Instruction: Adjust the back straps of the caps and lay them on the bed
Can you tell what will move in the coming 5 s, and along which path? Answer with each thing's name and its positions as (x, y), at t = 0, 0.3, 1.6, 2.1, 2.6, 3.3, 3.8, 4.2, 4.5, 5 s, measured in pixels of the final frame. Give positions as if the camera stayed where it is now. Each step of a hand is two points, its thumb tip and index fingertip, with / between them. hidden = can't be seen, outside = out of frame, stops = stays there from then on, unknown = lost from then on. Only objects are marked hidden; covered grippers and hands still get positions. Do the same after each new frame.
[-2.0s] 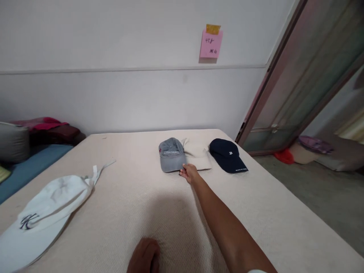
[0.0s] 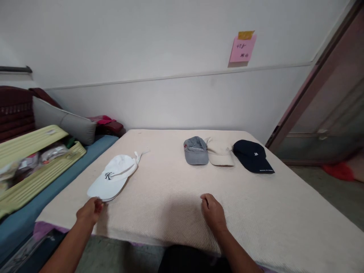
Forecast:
white CK logo cap: (114, 177) hidden outside outside hidden hidden hidden hidden hidden hidden
right hand: (205, 200)/(201, 199) (205, 201)/(201, 199) outside/(236, 248) unknown

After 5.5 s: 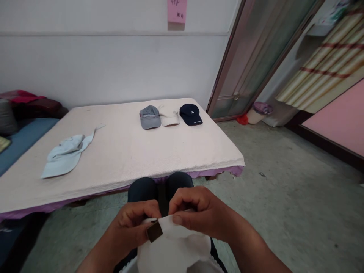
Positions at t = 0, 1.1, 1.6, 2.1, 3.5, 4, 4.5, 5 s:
white CK logo cap: (173, 249) (171, 240) (171, 239) (171, 242) (173, 239) (174, 237) (175, 235) (178, 231)
left hand: (160, 224)/(158, 231) (161, 212)/(147, 212) (156, 215)/(157, 215) (162, 208)/(154, 217) (157, 216)/(150, 218) (154, 215)/(148, 217) (167, 206)/(155, 215) (169, 204)/(158, 205)
right hand: (172, 219)/(172, 220) (171, 208)/(164, 197) (176, 204)/(163, 200) (169, 224)/(162, 213) (169, 223)/(166, 209) (170, 217)/(168, 206) (172, 215)/(165, 205) (171, 210)/(166, 202)

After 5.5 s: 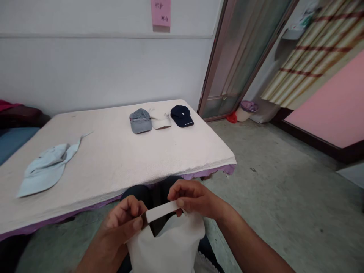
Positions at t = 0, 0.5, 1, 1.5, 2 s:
white CK logo cap: (165, 243) (165, 219) (170, 155) (169, 157) (191, 125)
left hand: (145, 218)/(134, 217) (136, 192)/(135, 186) (149, 161)/(156, 161) (160, 171)/(159, 167) (164, 171)/(164, 170)
right hand: (177, 203)/(171, 199) (195, 211)/(190, 199) (182, 141)/(180, 140) (183, 174)/(181, 176) (202, 147)/(201, 146)

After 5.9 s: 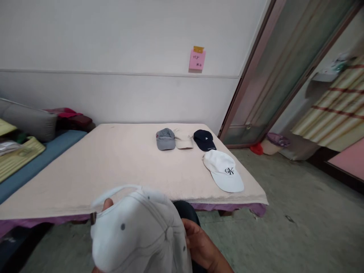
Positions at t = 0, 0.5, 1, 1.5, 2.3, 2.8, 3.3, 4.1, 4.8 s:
pale blue cap: (139, 234) (189, 260) (183, 258) outside outside outside outside outside outside

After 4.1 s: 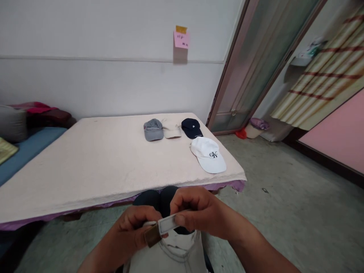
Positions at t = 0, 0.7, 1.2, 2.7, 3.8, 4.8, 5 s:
pale blue cap: (169, 252) (170, 252) (170, 254) (173, 251) (176, 245) (174, 242) (175, 242)
left hand: (157, 228)/(160, 235) (161, 224)/(161, 231) (163, 219)/(162, 230) (169, 218)/(168, 232) (173, 209)/(167, 221) (170, 209)/(159, 213) (166, 213)/(162, 214)
right hand: (175, 220)/(175, 219) (173, 223)/(176, 219) (179, 226)/(176, 224) (180, 221)/(184, 226) (179, 210)/(177, 210) (177, 214)/(170, 204) (180, 212)/(170, 205)

